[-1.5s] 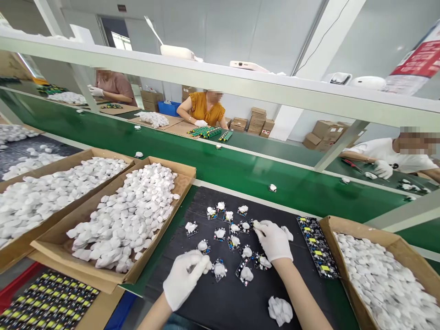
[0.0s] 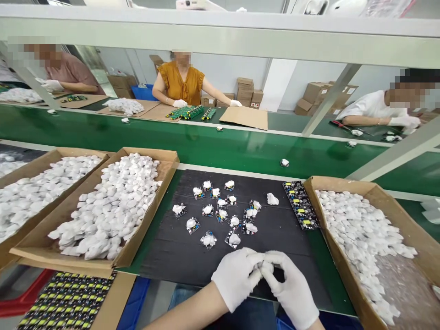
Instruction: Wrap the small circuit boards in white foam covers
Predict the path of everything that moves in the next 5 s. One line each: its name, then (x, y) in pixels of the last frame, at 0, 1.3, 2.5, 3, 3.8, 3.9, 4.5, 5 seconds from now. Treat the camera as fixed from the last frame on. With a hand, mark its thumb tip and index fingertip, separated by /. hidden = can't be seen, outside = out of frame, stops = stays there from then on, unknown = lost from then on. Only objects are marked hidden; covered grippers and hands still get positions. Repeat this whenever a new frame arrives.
large white foam lump: (258, 269) (258, 269) (258, 269) (258, 269) (258, 269) (258, 269) (255, 271) (273, 257)
tiny white foam scrap: (260, 265) (246, 264) (246, 264) (246, 264) (246, 264) (246, 264) (246, 264) hidden
left hand: (259, 269)/(264, 265) (260, 246)/(265, 241) (231, 199)/(236, 195) (205, 181)/(208, 179) (196, 195)/(209, 190) (197, 195)/(209, 190) (198, 195)/(210, 192) (250, 270)/(254, 263)
right hand: (263, 263)/(262, 261) (264, 252)/(262, 246) (269, 247)/(264, 241) (249, 231)/(246, 225) (224, 204)/(221, 207) (227, 205)/(220, 204) (260, 276)/(248, 253) (264, 256)/(263, 241)

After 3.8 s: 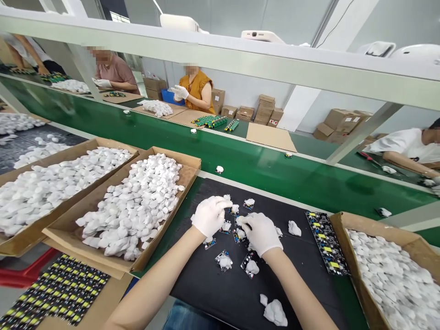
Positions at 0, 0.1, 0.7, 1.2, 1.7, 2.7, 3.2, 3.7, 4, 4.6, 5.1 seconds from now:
large white foam lump: (276, 313) (276, 313) (276, 313) (301, 302) (288, 294) (295, 300) (287, 307) (290, 306) (291, 305) (289, 285) (289, 284)
small white foam piece: hidden hidden hidden hidden hidden hidden hidden hidden (277, 293) (276, 291) (285, 307)
left hand: (218, 208)/(232, 206) (219, 209)/(232, 206) (221, 210)/(234, 209) (272, 311)/(276, 304) (247, 242)/(250, 240) (237, 237)/(241, 233) (294, 311)/(289, 302) (283, 304)/(293, 290) (277, 298)/(283, 280) (275, 290)/(275, 274) (276, 304)/(297, 306)
right hand: (245, 223)/(240, 226) (248, 226)/(240, 222) (280, 320)/(267, 288) (290, 298)/(287, 278) (286, 291)/(285, 272) (290, 295)/(289, 268) (278, 307)/(278, 275) (290, 311)/(282, 282) (284, 302)/(279, 282) (281, 290)/(278, 264) (288, 308)/(280, 291)

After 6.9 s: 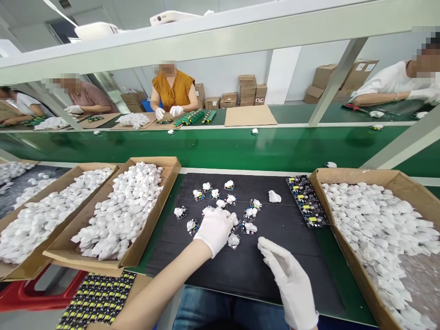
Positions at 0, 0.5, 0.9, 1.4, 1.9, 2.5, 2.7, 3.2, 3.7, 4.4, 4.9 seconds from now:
large white foam lump: (261, 246) (261, 246) (261, 246) (261, 246) (261, 246) (261, 246) (261, 246) (261, 246) (263, 248) outside outside
left hand: (230, 223)/(234, 217) (209, 233)/(214, 227) (199, 249)/(204, 243) (196, 245)/(200, 239) (197, 244)/(202, 238) (199, 244)/(203, 237) (198, 245)/(203, 237) (207, 245)/(206, 233) (207, 249)/(204, 235) (203, 252)/(203, 234) (194, 249)/(196, 238)
right hand: (266, 251)/(262, 241) (260, 251)/(257, 238) (255, 237)/(251, 223) (259, 227)/(254, 216) (261, 198)/(256, 192) (256, 199)/(252, 200) (256, 200)/(253, 199) (257, 200)/(253, 192) (261, 250)/(257, 232) outside/(439, 292) (271, 221)/(259, 202)

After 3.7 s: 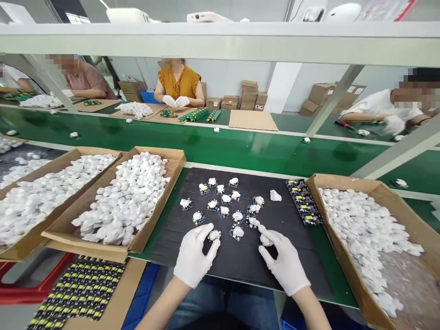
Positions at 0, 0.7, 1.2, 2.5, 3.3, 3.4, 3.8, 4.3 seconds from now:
large white foam lump: (266, 239) (422, 304) (433, 324) hidden hidden hidden hidden hidden
small circuit board with white foam: (258, 200) (258, 200) (258, 200) (256, 178) (255, 190) (254, 191) stops
left hand: (214, 238)/(211, 225) (211, 240)/(209, 225) (202, 237)/(203, 227) (256, 179)/(262, 161) (264, 191)/(261, 177) (264, 191)/(262, 174) (267, 188)/(261, 169) (279, 200)/(272, 180)
right hand: (264, 241)/(260, 225) (412, 294)/(407, 278) (273, 216)/(263, 198) (255, 172)/(251, 155) (262, 174)/(244, 165) (263, 171)/(244, 166) (261, 166)/(237, 156) (262, 172)/(256, 189)

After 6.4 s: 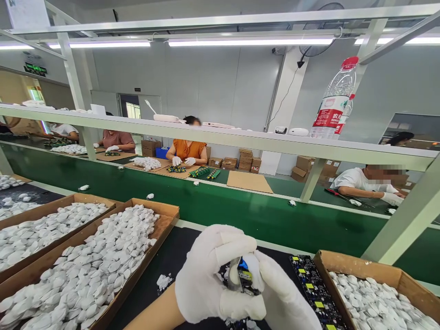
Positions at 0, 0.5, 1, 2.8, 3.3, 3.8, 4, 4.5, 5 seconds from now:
small circuit board with white foam: (245, 274) (249, 289) (250, 283) hidden hidden (236, 253) (238, 249) (241, 254) (239, 259)
left hand: (271, 315)/(260, 242) (281, 322)/(269, 259) (277, 308)/(275, 257) unknown
right hand: (257, 258)/(244, 270) (255, 265)/(242, 282) (256, 256)/(248, 283) unknown

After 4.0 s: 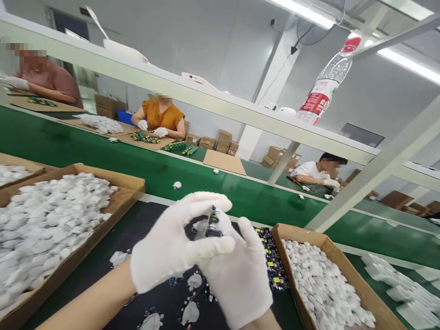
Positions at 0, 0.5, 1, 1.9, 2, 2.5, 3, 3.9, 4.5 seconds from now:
small circuit board with white foam: (213, 225) (216, 230) (215, 236) (214, 239) (214, 241) (216, 239) (212, 235) (214, 236) (220, 239)
left hand: (233, 241)/(230, 208) (232, 253)/(239, 205) (230, 251)/(243, 211) (232, 254)/(244, 217) (231, 262)/(242, 220) (240, 270)/(247, 220) (237, 270)/(242, 218) (237, 277)/(238, 224) (238, 280)/(237, 207)
right hand: (237, 217)/(211, 212) (233, 218)/(220, 211) (215, 234)/(215, 232) (230, 227)/(225, 237) (227, 225)/(223, 244) (225, 223)/(220, 238) (220, 225)/(211, 229) (222, 227)/(207, 225) (230, 229)/(214, 228)

